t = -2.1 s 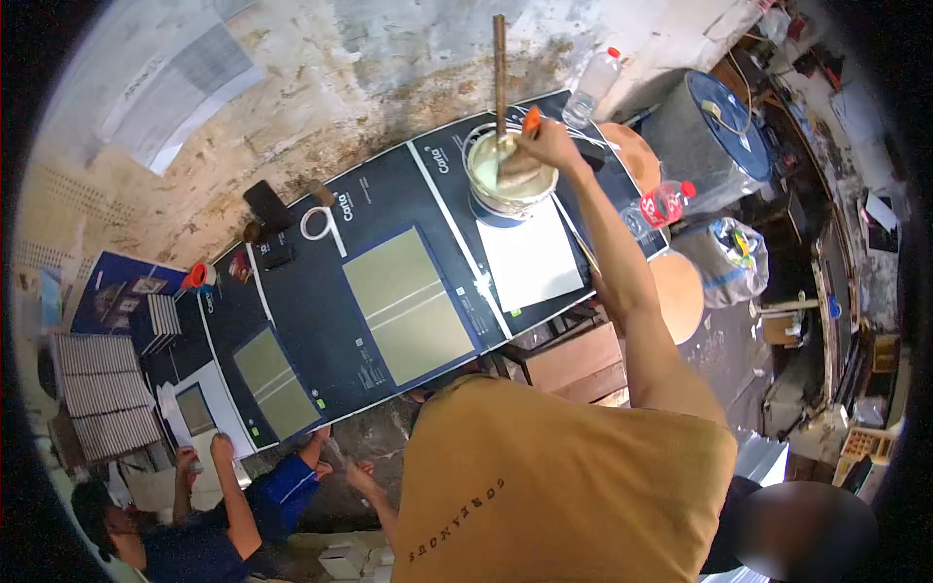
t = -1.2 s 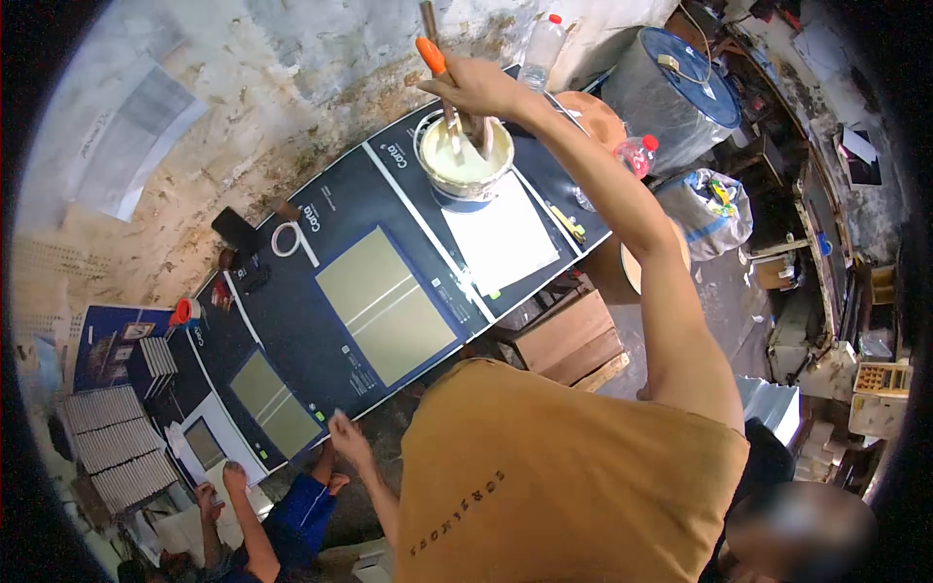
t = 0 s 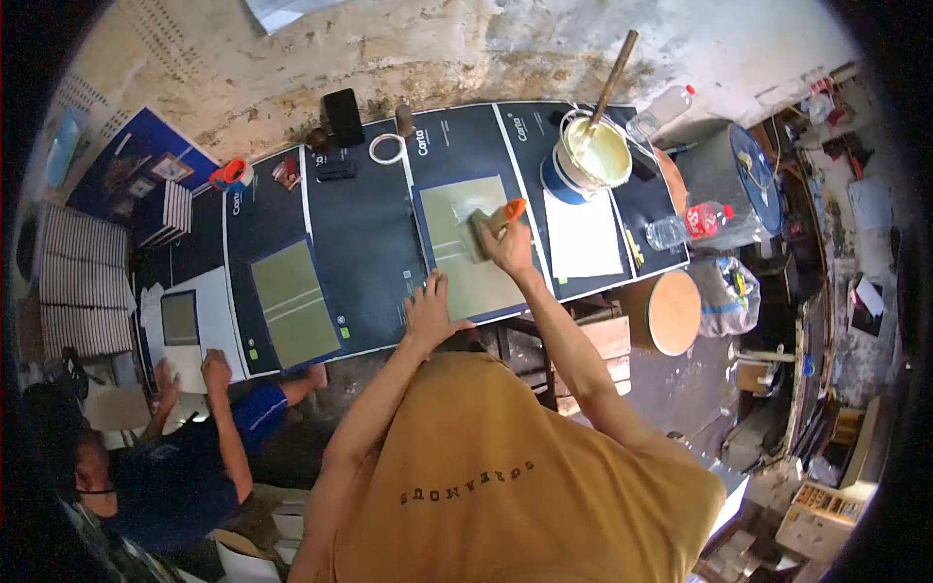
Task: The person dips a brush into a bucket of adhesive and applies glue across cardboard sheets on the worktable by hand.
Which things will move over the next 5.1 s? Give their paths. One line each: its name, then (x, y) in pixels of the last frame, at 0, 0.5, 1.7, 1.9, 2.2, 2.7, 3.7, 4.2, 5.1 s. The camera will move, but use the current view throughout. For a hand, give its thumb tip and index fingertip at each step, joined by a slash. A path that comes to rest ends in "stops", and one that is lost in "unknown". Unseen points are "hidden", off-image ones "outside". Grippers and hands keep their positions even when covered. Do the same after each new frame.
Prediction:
glue brush with orange-tipped handle: (494, 224) (561, 269) (525, 195) (529, 162) (509, 132) (459, 144) (506, 129) (511, 196) (551, 244)
right hand: (485, 226)/(498, 224) (549, 259)/(555, 273) (511, 197)/(522, 203) (522, 169)/(523, 165) (503, 138)/(511, 128) (456, 156)/(455, 148) (493, 136)/(499, 130) (510, 196)/(513, 188) (545, 249)/(548, 238)

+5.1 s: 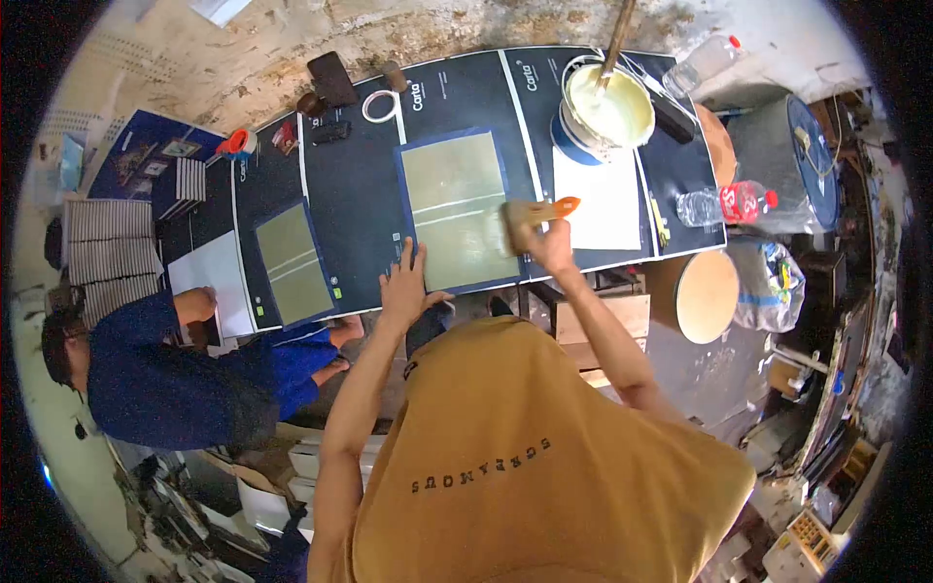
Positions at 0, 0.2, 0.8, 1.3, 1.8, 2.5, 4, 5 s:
glue brush with orange-tipped handle: (535, 216) (574, 224) (489, 275) (489, 284) (511, 250) (469, 77) (382, 231) (406, 232)
left hand: (447, 299)/(419, 245) (447, 302)/(419, 245) (435, 304)/(418, 248) (433, 306)/(418, 248) (434, 305)/(420, 247) (428, 291)/(420, 245) (464, 142)/(448, 143) (464, 148)/(444, 144)
right hand: (527, 223)/(533, 208) (559, 221)/(566, 212) (476, 274)/(488, 267) (483, 281)/(496, 283) (495, 252)/(508, 247) (462, 82)/(473, 81) (395, 241)/(384, 226) (413, 248)/(403, 225)

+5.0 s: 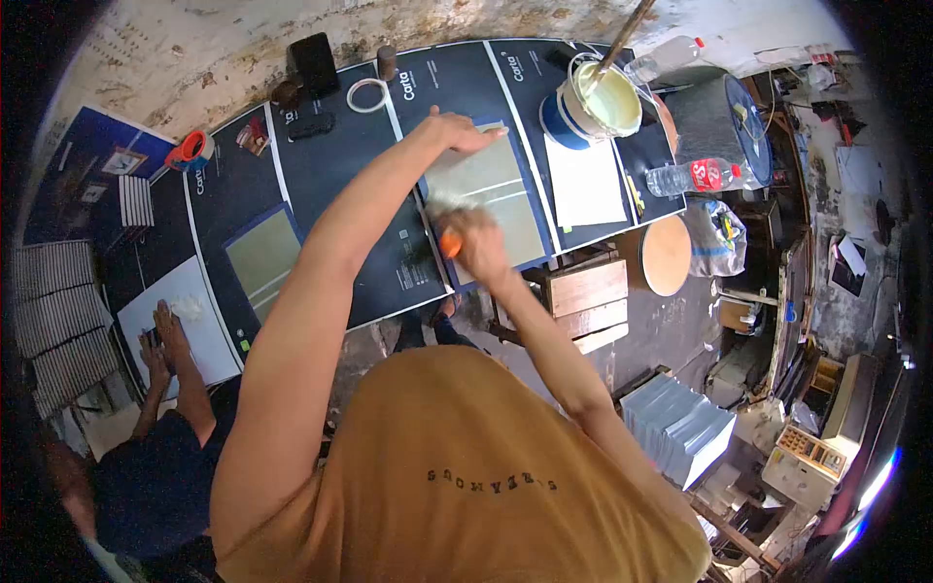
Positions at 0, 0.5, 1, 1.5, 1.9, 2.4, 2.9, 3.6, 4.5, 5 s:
glue brush with orange-tipped handle: (449, 224) (457, 249) (473, 297) (486, 317) (500, 297) (467, 283) (469, 296) (532, 275) (557, 289) (597, 299)
right hand: (457, 241)/(445, 217) (461, 264)/(454, 241) (476, 313)/(463, 294) (492, 329)/(481, 310) (502, 313)/(495, 289) (474, 294)/(462, 279) (476, 309)/(457, 297) (538, 282)/(521, 272) (560, 292)/(547, 285) (594, 305)/(592, 298)

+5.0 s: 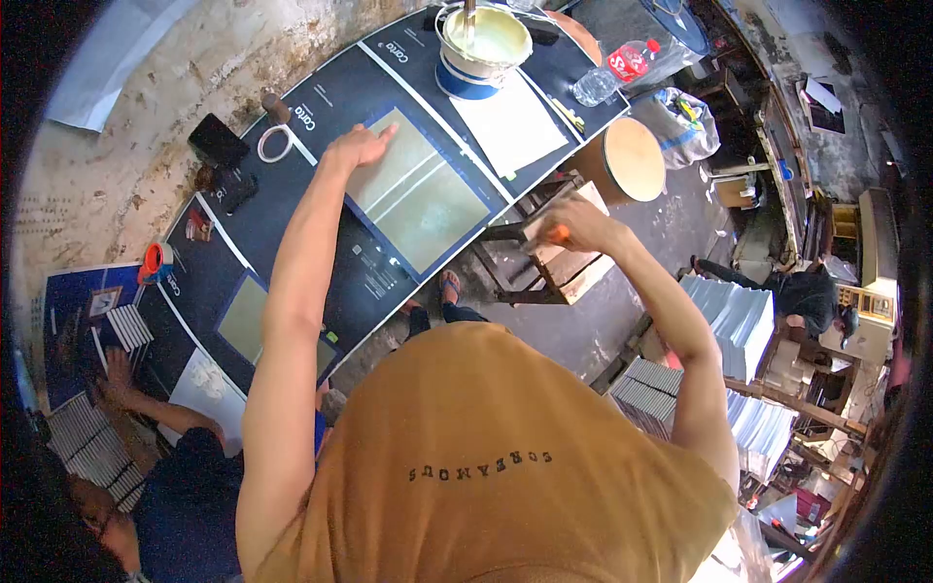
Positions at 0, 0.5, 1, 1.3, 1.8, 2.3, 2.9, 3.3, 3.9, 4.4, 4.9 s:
glue brush with orange-tipped handle: (551, 233) (550, 147) (404, 85) (402, 92) (321, 99) (372, 89) (415, 74) (399, 151) (397, 173) (492, 82) (526, 91)
left hand: (396, 128)/(365, 140) (427, 227)/(402, 207) (447, 246)/(414, 226) (447, 248)/(414, 222) (441, 247)/(412, 225) (441, 248)/(412, 223) (444, 247)/(413, 222) (442, 248)/(411, 226) (441, 250)/(410, 226) (413, 228)/(389, 219) (358, 208)/(318, 210)
right hand: (551, 240)/(546, 234) (543, 142)/(549, 139) (393, 89)/(410, 87) (400, 102)/(404, 91) (318, 114)/(331, 97) (369, 102)/(368, 96) (411, 85)/(412, 72) (397, 169)/(391, 161) (400, 187)/(391, 177) (490, 94)/(485, 82) (515, 86)/(522, 84)

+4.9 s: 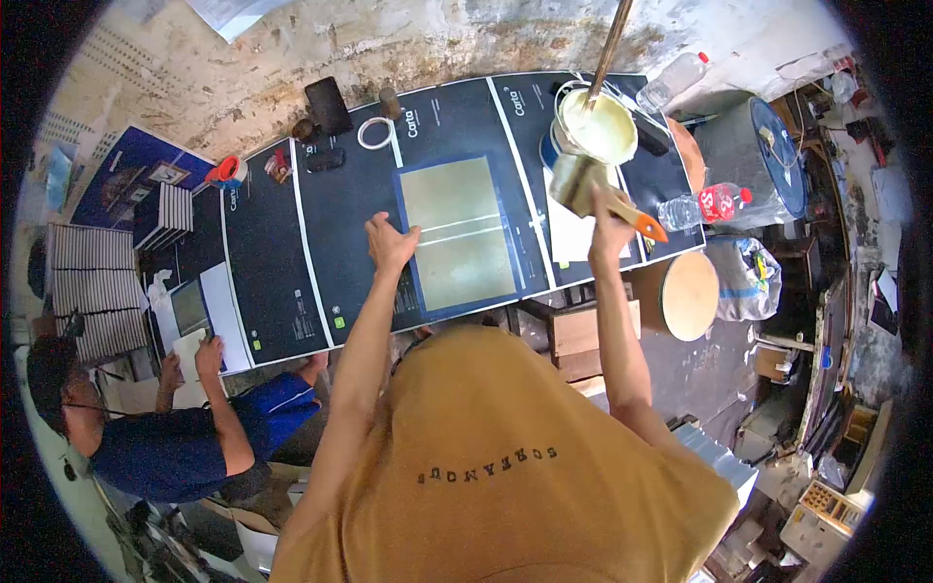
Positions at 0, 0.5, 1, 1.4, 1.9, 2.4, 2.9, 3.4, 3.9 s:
glue brush with orange-tipped handle: (602, 197) (555, 210) (559, 243) (560, 287) (641, 311) (483, 183) (428, 148) (379, 123) (406, 183)
left hand: (415, 229)/(382, 213) (407, 233)/(405, 236) (404, 235)/(405, 236) (405, 238)/(407, 239) (405, 235)/(403, 234) (463, 307)/(448, 275) stops
right hand: (593, 188)/(602, 188) (541, 200)/(544, 210) (549, 228)/(552, 238) (550, 279)/(559, 285) (645, 303)/(645, 307) (474, 186)/(490, 173) (422, 155)/(429, 145) (374, 145)/(384, 129) (419, 192)/(411, 181)

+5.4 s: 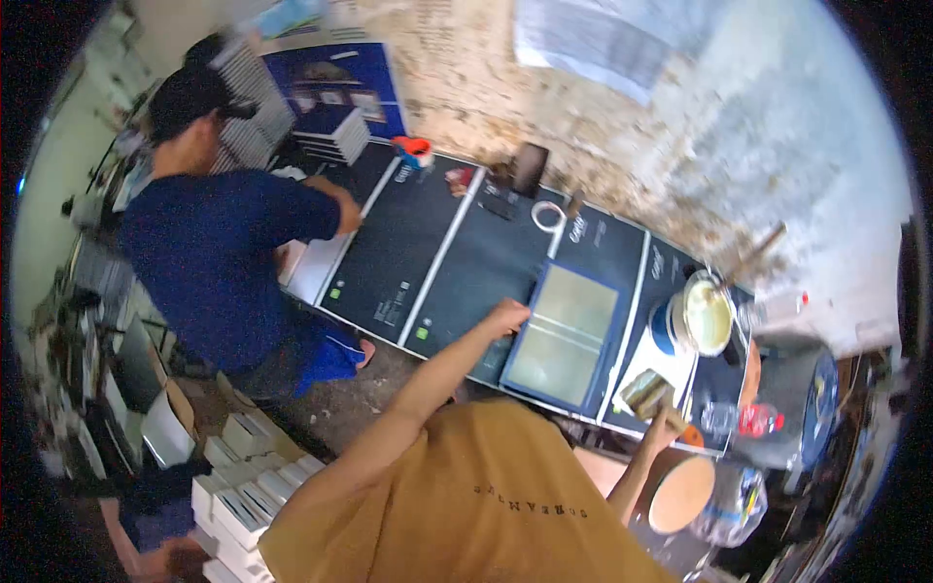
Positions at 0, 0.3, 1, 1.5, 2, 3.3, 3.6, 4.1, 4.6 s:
glue brush with orange-tipped handle: (660, 407) (637, 389) (630, 393) (625, 387) (627, 400) (708, 318) (748, 314) (744, 304) (636, 278)
blue-edged cardboard book cover: (563, 335) (550, 332) (430, 303) (426, 303) (401, 288) stops
left hand: (533, 313)/(529, 322) (517, 311)/(514, 317) (393, 277)/(383, 274) (467, 341)/(474, 313) (444, 296)/(440, 279) (406, 362)/(405, 363) (385, 378)/(383, 383) (458, 332)/(458, 340) (534, 393)/(539, 344)
right hand: (661, 402)/(661, 411) (642, 383)/(641, 390) (635, 388)/(633, 391) (631, 382)/(629, 386) (635, 394)/(632, 393) (709, 311)/(715, 316) (754, 301)/(755, 313) (745, 287)/(750, 292) (628, 283)/(637, 282)

